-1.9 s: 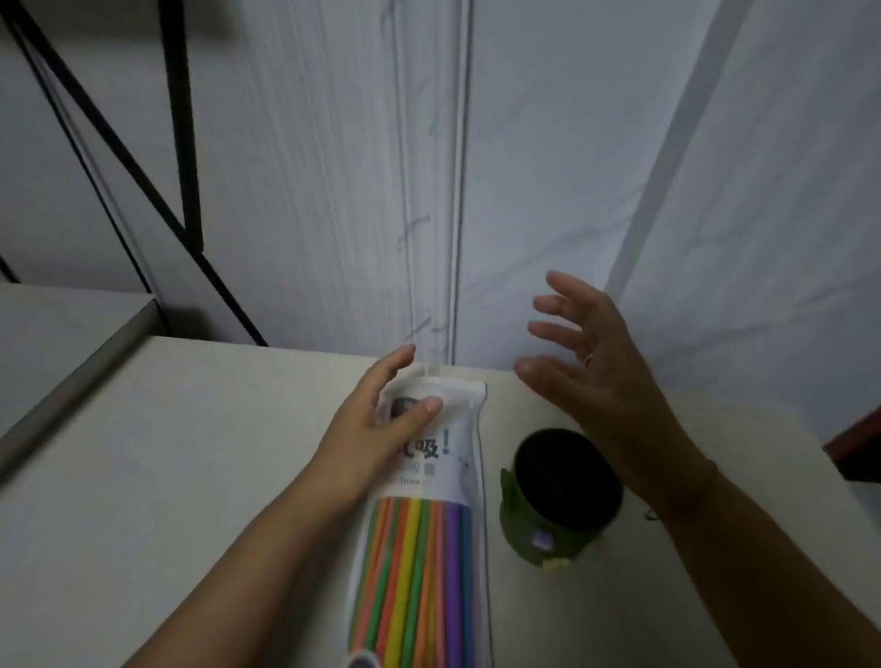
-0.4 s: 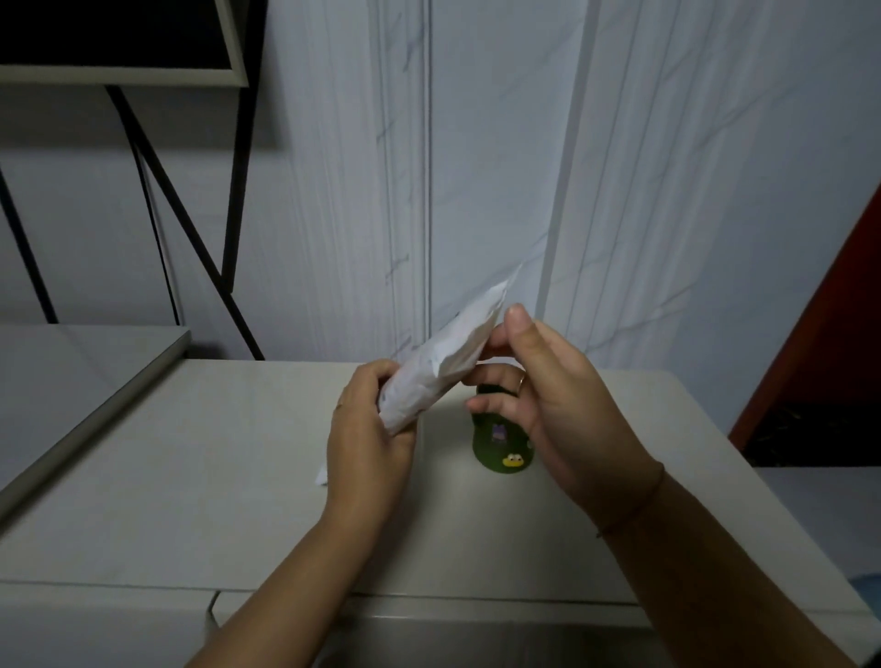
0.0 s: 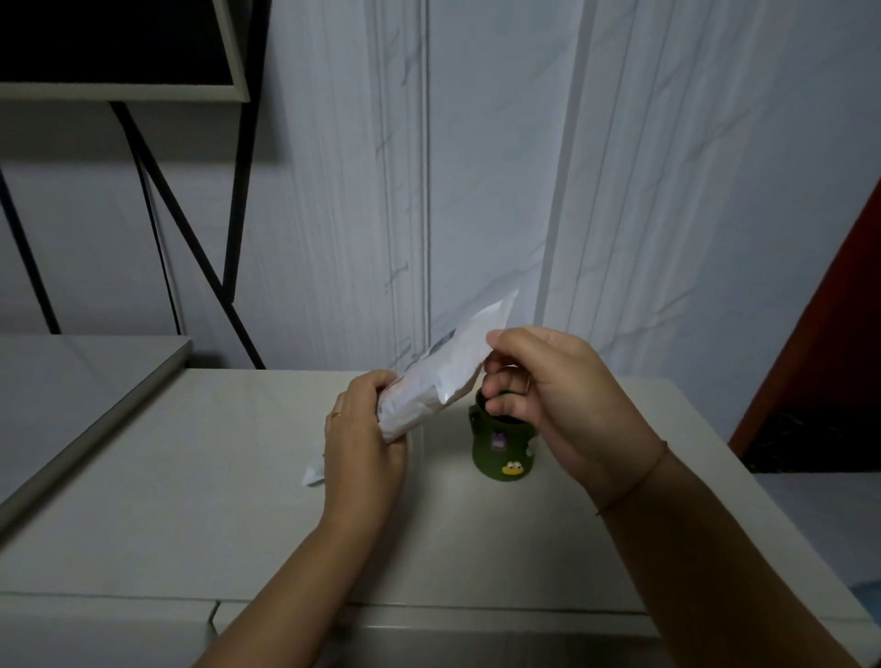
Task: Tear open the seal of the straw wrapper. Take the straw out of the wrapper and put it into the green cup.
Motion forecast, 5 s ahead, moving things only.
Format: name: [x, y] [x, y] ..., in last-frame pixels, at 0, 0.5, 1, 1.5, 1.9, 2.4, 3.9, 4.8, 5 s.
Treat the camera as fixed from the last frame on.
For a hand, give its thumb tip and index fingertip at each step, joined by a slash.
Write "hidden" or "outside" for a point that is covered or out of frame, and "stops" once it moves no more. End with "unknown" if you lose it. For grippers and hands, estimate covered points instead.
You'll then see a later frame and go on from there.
white plastic straw package: [413, 393] [417, 386] [436, 376] [439, 359] [448, 368] [452, 364] [402, 416] [331, 369] [346, 379]
left hand: [399, 422]/[394, 385] [486, 412]/[452, 333] [422, 334]/[456, 311] [446, 360]/[463, 319] [467, 344]/[463, 346] [451, 343]/[459, 385] [402, 386]/[423, 390] [396, 376]/[375, 351] [402, 380]/[387, 356]
right hand: [487, 334]/[482, 353] [475, 330]/[473, 353] [455, 324]/[448, 337] [462, 338]/[450, 343] [453, 338]/[446, 350] [455, 336]/[454, 356] [502, 391]/[487, 400] [519, 386]/[503, 380] [511, 393]/[497, 381]

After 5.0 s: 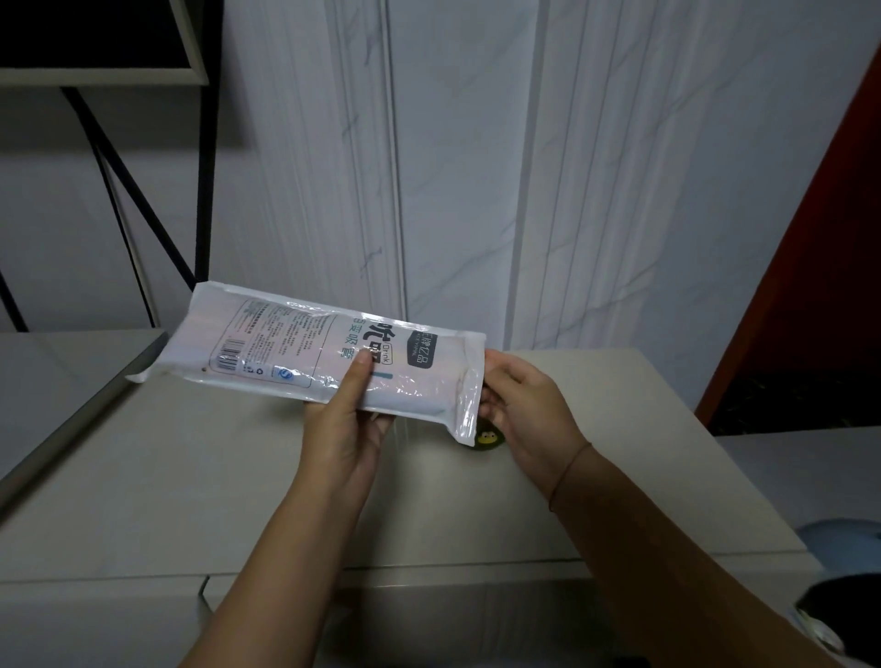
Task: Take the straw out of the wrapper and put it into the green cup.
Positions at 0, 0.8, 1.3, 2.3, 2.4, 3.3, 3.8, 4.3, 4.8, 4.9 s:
white plastic straw package: [319, 358] [302, 366] [340, 370] [333, 377] [322, 387] [319, 408] [296, 417] [303, 413] [309, 395] [306, 384]
bunch of orange and green straws: [483, 362] [477, 355] [492, 353] [522, 349] [519, 340] [520, 339] [551, 326] [550, 338] stops
left hand: [374, 356]/[359, 335] [345, 356]/[333, 343] [385, 365]/[376, 350] [365, 365]/[352, 357] [346, 363]/[337, 357] [356, 381]/[344, 378] [336, 383]/[324, 386] [345, 384]/[332, 384] [352, 375]/[330, 374] [355, 368]/[330, 363]
right hand: [480, 365]/[467, 355] [485, 364]/[482, 345] [471, 368]/[472, 343] [494, 340]/[484, 338] [513, 329]/[502, 331] [527, 320]/[518, 324] [544, 314]/[538, 318] [525, 345]/[521, 348] [491, 392]/[494, 406] [481, 369]/[467, 387]

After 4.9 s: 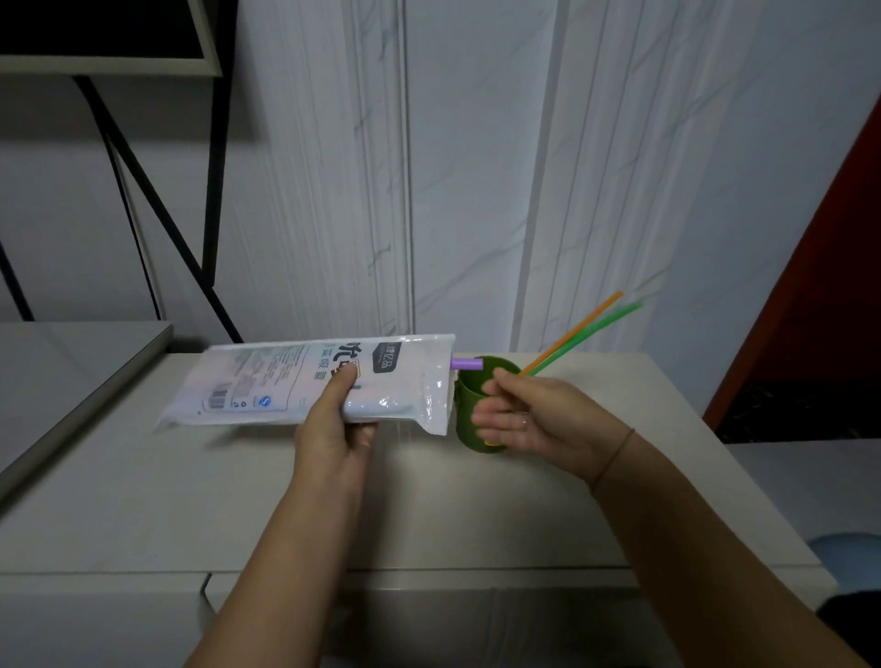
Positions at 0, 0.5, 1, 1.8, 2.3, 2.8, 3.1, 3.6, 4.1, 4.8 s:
white plastic straw package: [314, 381] [306, 327] [343, 346] [327, 362] [313, 383] [306, 397] [332, 401] [298, 402] [310, 402] [309, 407]
bunch of red, blue, pink and green straws: hidden hidden [523, 352] [484, 374] [487, 355] [473, 348] [501, 356] [520, 352] [550, 338] [588, 333]
left hand: [363, 366]/[338, 361] [394, 355]/[362, 320] [387, 347]/[380, 325] [367, 357]/[354, 336] [348, 364]/[333, 352] [331, 370]/[323, 365] [361, 378]/[350, 370] [332, 377]/[317, 374] [343, 379]/[329, 374] [345, 384]/[329, 380]
right hand: [491, 370]/[477, 389] [495, 370]/[464, 359] [483, 349]/[448, 340] [489, 351]/[485, 354] [505, 341]/[499, 342] [531, 325]/[528, 326] [472, 355]/[465, 343] [522, 337]/[512, 338] [514, 329]/[507, 331] [555, 335]/[554, 340]

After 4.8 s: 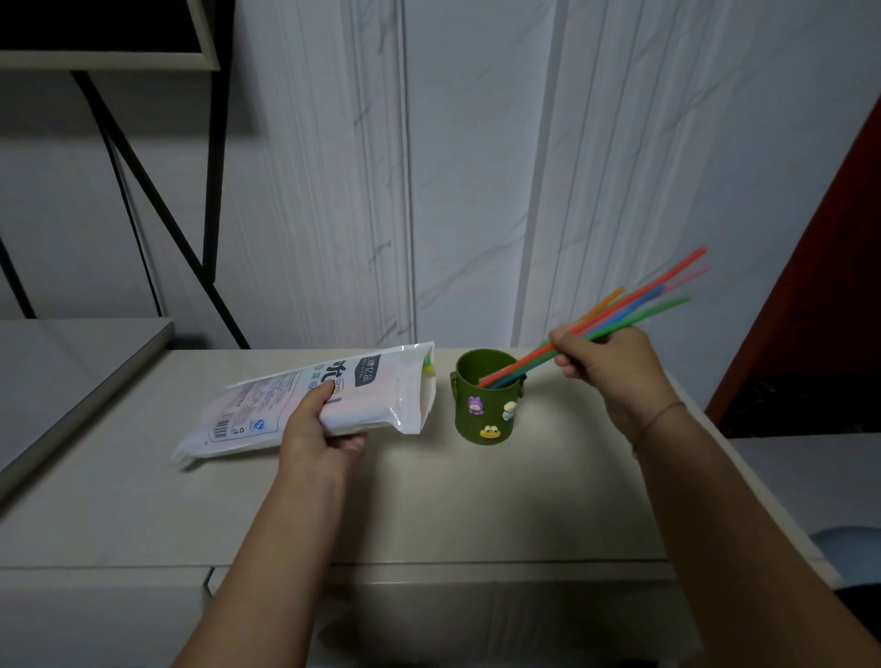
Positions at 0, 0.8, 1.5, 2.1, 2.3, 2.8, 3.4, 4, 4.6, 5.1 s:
white plastic straw package: [310, 402] [324, 393] [323, 329] [328, 384] [349, 382] [324, 396] [325, 397] [293, 405] [299, 407] [318, 401]
bunch of red, blue, pink and green straws: [589, 326] [551, 328] [564, 322] [564, 322] [564, 322] [564, 322] [564, 322] [564, 322] [564, 322] hidden
bunch of yellow, purple and red straws: hidden hidden hidden [480, 379] [478, 380] [501, 354] [535, 346] [576, 331] [603, 331] [569, 335]
left hand: [345, 379]/[330, 376] [358, 374]/[345, 366] [404, 351]/[369, 329] [369, 363]/[349, 356] [381, 361]/[363, 353] [360, 373]/[346, 366] [361, 374]/[346, 371] [330, 375]/[318, 377] [339, 378]/[324, 380] [356, 379]/[340, 375]
right hand: [556, 329]/[555, 334] [541, 357]/[534, 353] [486, 371]/[460, 385] [485, 363]/[480, 365] [472, 372]/[469, 359] [512, 332]/[508, 333] [504, 334]/[497, 335] [585, 309]/[578, 314] [590, 318]/[589, 328] [550, 353]/[543, 354]

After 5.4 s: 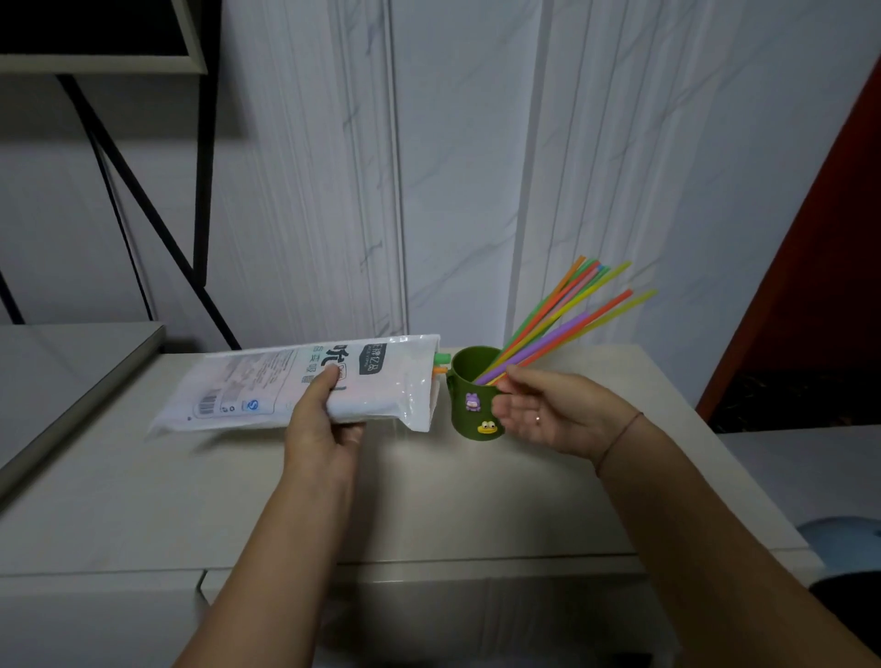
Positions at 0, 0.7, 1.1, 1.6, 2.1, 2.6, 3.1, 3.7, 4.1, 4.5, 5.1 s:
white plastic straw package: [303, 386] [278, 336] [303, 383] [335, 396] [296, 396] [300, 397] [284, 401] [309, 401] [302, 405] [278, 415] [287, 411]
bunch of purple, green, yellow and orange straws: hidden [473, 391] [474, 355] [485, 357] [491, 350] [517, 343] [604, 321] [564, 328] [549, 329] [587, 318] [595, 324]
left hand: [349, 365]/[330, 359] [355, 348]/[320, 324] [343, 364]/[322, 356] [370, 376]/[355, 370] [336, 372]/[319, 368] [342, 375]/[324, 370] [329, 377]/[311, 370] [347, 376]/[332, 370] [345, 380]/[331, 376] [328, 386]/[316, 385] [335, 386]/[324, 385]
right hand: [502, 370]/[494, 390] [467, 374]/[450, 388] [484, 346]/[482, 345] [470, 350]/[463, 338] [501, 334]/[490, 335] [505, 328]/[496, 330] [611, 303]/[607, 309] [567, 304]/[563, 313] [542, 306]/[535, 310] [591, 294]/[586, 301] [596, 302]/[592, 312]

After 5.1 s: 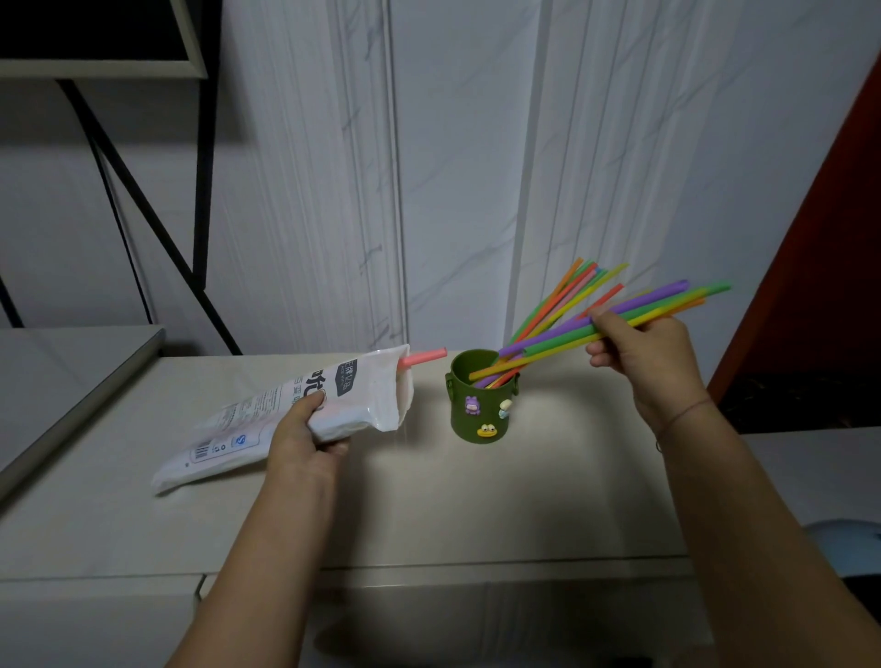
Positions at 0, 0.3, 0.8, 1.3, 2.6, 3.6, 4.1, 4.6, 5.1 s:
white plastic straw package: [286, 415] [295, 415] [303, 413] [313, 410] [301, 328] [330, 386] [343, 393] [325, 403] [322, 400]
bunch of purple, green, yellow and orange straws: [595, 328] [565, 337] [526, 329] [506, 315] stops
bunch of pink and green straws: hidden hidden hidden hidden [485, 399] [474, 360] [478, 356] [493, 348] [515, 332]
left hand: [335, 389]/[323, 389] [343, 389]/[330, 388] [348, 391]/[333, 389] [357, 391]/[342, 389] [389, 353]/[347, 322] [369, 374]/[355, 367] [376, 372]/[370, 368] [365, 382]/[357, 375] [359, 380]/[350, 371]
right hand: [596, 305]/[592, 315] [551, 325]/[548, 333] [521, 339]/[519, 338] [503, 337]/[503, 329] [485, 383]/[456, 378] [474, 360]/[471, 354] [476, 353]/[474, 346] [517, 332]/[513, 330] [537, 316]/[532, 315]

